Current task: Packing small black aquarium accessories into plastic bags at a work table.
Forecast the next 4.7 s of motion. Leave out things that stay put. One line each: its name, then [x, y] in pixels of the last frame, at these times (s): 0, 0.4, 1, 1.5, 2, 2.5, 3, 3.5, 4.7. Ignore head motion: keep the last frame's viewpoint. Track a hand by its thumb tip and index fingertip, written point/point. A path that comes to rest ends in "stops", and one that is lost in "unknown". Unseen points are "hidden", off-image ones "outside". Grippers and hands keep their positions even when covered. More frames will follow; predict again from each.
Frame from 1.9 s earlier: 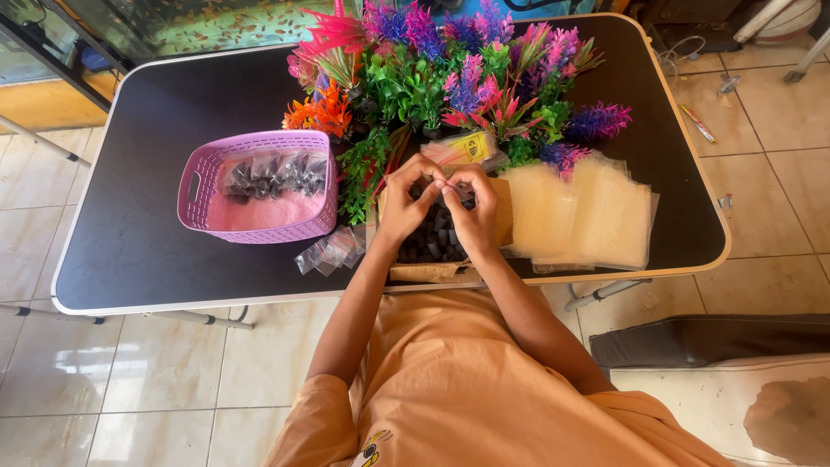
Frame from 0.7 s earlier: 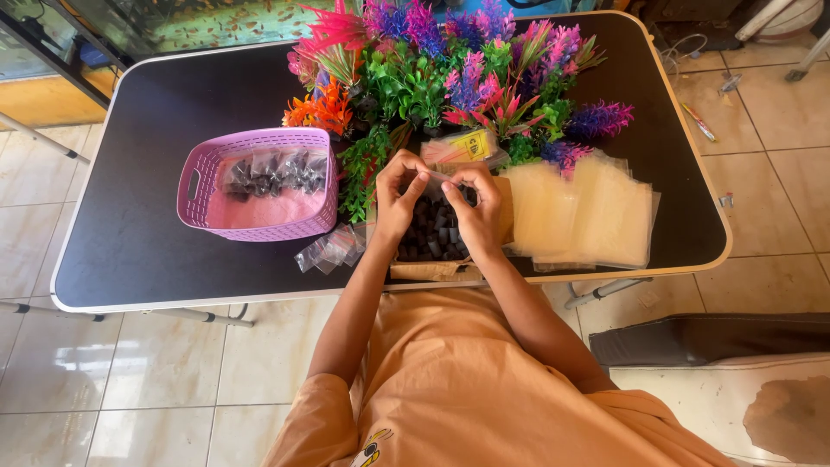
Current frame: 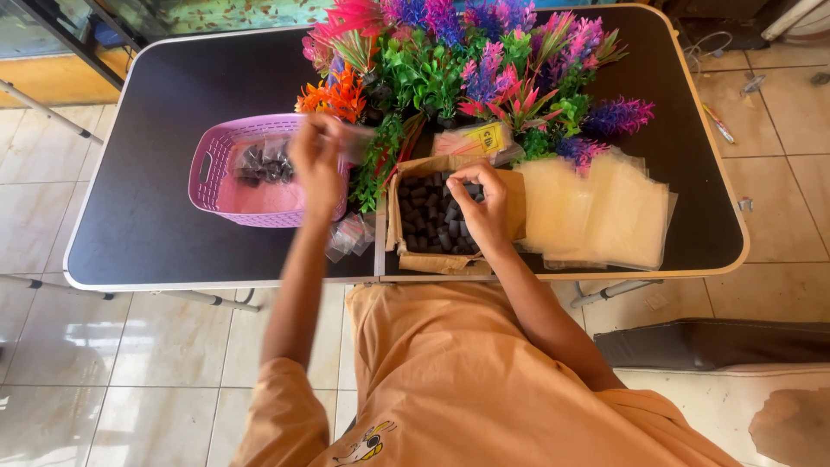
small clear zip bag: [348, 140] [303, 163] [324, 172] [327, 186] [329, 167] stops
zip bag pack with yellow label: [472, 141] [472, 141] [472, 141] [472, 141] [472, 141] [472, 141] [472, 141] [485, 138] [492, 137]
left hand: [344, 129]/[354, 131] [301, 147]/[308, 144] [326, 191]/[322, 176] [322, 200]/[335, 191] [326, 191]/[338, 178] [337, 129]/[346, 135] [461, 139]/[456, 135] [459, 133]/[467, 131] [473, 114]/[486, 116]
right hand: [449, 178]/[450, 179] [447, 178]/[448, 179] [448, 177]/[449, 178] [447, 179]/[448, 179] [449, 178]/[450, 178] [422, 199]/[424, 195] [422, 221]/[418, 209] stops

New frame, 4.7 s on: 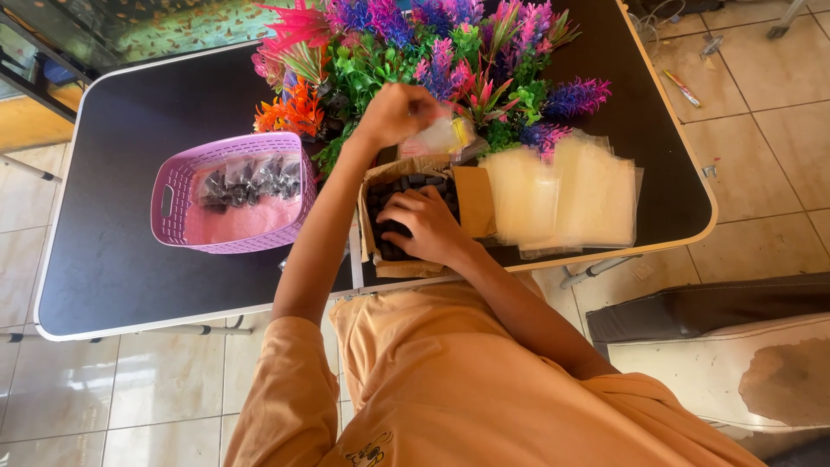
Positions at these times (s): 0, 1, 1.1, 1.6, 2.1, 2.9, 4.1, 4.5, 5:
small clear zip bag: [428, 132] [384, 165] [384, 164] [396, 171] [419, 215] [414, 221] [391, 210] [398, 201] [406, 200]
small stack of empty zip bags: [434, 137] [389, 183] [389, 182] [397, 183] [389, 175] stops
left hand: [426, 116]/[440, 116] [382, 160]/[383, 137] [378, 154]/[380, 135] [401, 167]/[404, 155] [415, 208]/[423, 197] [424, 219]/[412, 216] [411, 206]/[395, 198] [418, 195]/[399, 191] [429, 201]/[409, 190]
right hand: [384, 233]/[380, 221] [407, 196]/[405, 202] [404, 197]/[402, 203] [406, 205]/[406, 198] [424, 207]/[425, 203] [418, 214]/[418, 199] [420, 245]/[410, 252] [434, 234]/[412, 242] [431, 203]/[428, 189]

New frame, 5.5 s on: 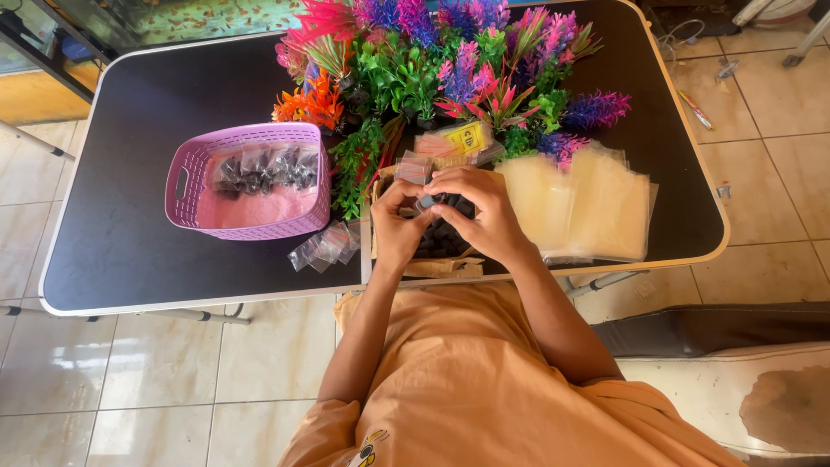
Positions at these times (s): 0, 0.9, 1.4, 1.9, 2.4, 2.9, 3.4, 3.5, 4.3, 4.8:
small clear zip bag: [421, 205] [426, 207] [425, 206] [427, 197] [429, 198] [435, 197] [437, 198] [437, 198] [443, 188] [441, 196]
small black cylindrical piece: [450, 200] [445, 201] [442, 202] [437, 190] [434, 188] hidden hidden hidden hidden hidden
left hand: [448, 203]/[431, 196] [453, 208]/[438, 193] [452, 209]/[441, 191] [445, 205]/[437, 185] [443, 203]/[438, 180] [429, 192]/[436, 173] [425, 191]/[438, 171] [424, 191]/[437, 170] [440, 203]/[428, 178] [432, 194]/[427, 182]
right hand: [431, 203]/[427, 190] [443, 204]/[428, 203] [456, 193]/[430, 204] [446, 192]/[439, 171] [445, 195]/[442, 177] [447, 189]/[452, 182] [446, 190]/[452, 182] [443, 190]/[451, 184] [430, 208]/[447, 152] [441, 216]/[437, 172]

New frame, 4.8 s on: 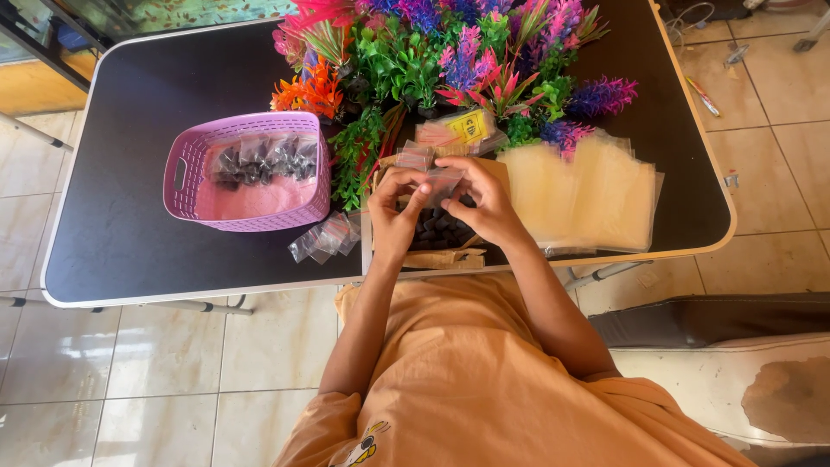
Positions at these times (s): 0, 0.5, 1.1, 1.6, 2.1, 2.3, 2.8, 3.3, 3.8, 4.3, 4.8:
left hand: [433, 184]/[428, 171] [433, 183]/[430, 179] [430, 186]/[428, 183] [432, 189]/[432, 188] [432, 190]/[433, 189] [431, 189]/[434, 190] [432, 188]/[432, 187] stops
right hand: [442, 206]/[439, 162] [432, 207]/[429, 173] [432, 185]/[432, 184] [431, 192]/[434, 189] [436, 193]/[437, 189] [436, 193]/[438, 190] [437, 190]/[440, 189] [435, 190]/[439, 187] [438, 188]/[442, 185] [440, 186]/[444, 184] [433, 191]/[436, 188]

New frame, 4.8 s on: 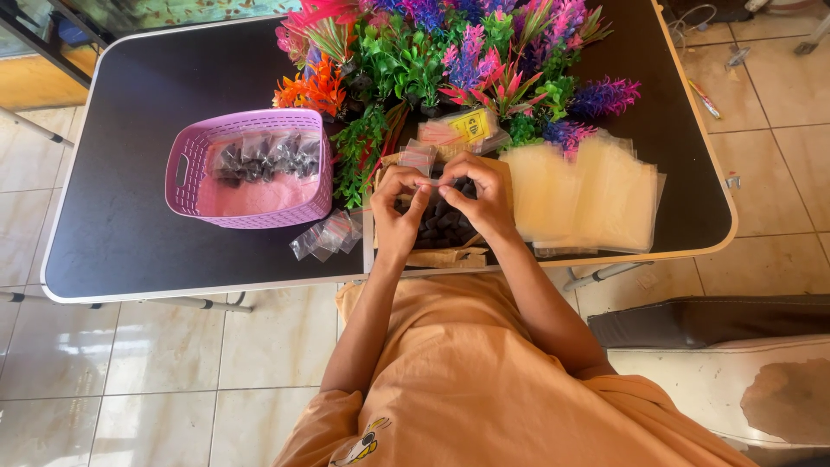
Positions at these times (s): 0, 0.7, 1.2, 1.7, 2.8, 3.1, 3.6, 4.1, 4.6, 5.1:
small clear zip bag: [434, 187] [434, 187] [428, 189] [303, 167] [303, 173] [308, 179] [309, 164] [307, 163] [307, 163] hidden
small clear zip bag: hidden hidden hidden hidden hidden hidden [414, 186] [453, 154] [448, 174] [445, 186]
left hand: [429, 185]/[429, 183] [431, 185]/[431, 183] [416, 182]/[417, 182] [301, 156]/[300, 152] [307, 194]/[312, 175] [308, 196]/[319, 182] [316, 172]/[321, 159] [416, 175]/[413, 153] [435, 176]/[437, 165] [443, 185]/[440, 172]
right hand: [435, 188]/[438, 185] [435, 187]/[437, 184] [436, 187]/[441, 185] [439, 210]/[448, 207] [431, 214]/[433, 209] [418, 214]/[415, 202] [418, 220]/[416, 202] [483, 185]/[469, 147] [476, 196]/[468, 176] [445, 181]/[448, 179]

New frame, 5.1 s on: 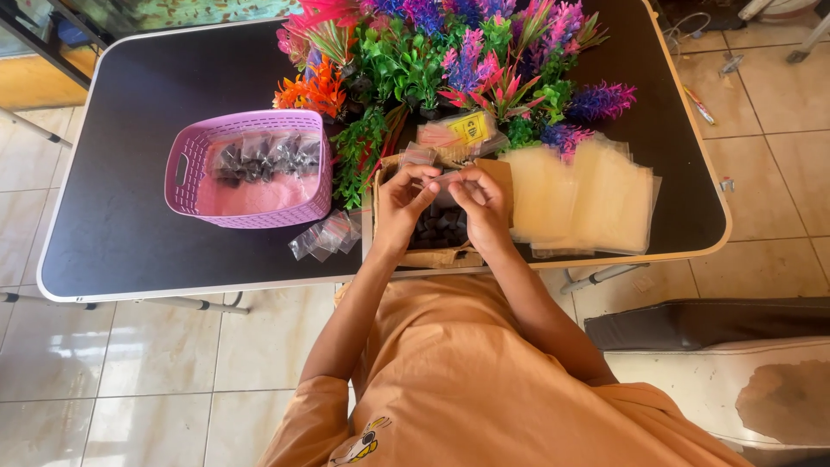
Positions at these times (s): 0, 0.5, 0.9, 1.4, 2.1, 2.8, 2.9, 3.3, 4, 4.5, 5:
small clear zip bag: [444, 185] [443, 186] [442, 189] [437, 189] [438, 192] [438, 188] [439, 189] [428, 194] [424, 195] stops
left hand: [442, 185]/[439, 172] [446, 185]/[451, 175] [444, 188]/[445, 180] [440, 190]/[424, 190] [441, 184]/[441, 182] [444, 190]/[447, 175] [454, 205]/[447, 177] [435, 189]/[435, 182] [437, 193]/[431, 188] [438, 192]/[421, 188] [443, 195]/[421, 186]
right hand: [444, 181]/[447, 179] [447, 189]/[447, 184] [444, 192]/[447, 185] [429, 202]/[440, 174] [429, 204]/[442, 167] [428, 198]/[445, 199] [432, 203]/[447, 202] [427, 207]/[435, 201] [424, 207]/[427, 189] [441, 194]/[437, 183] [436, 206]/[435, 197]

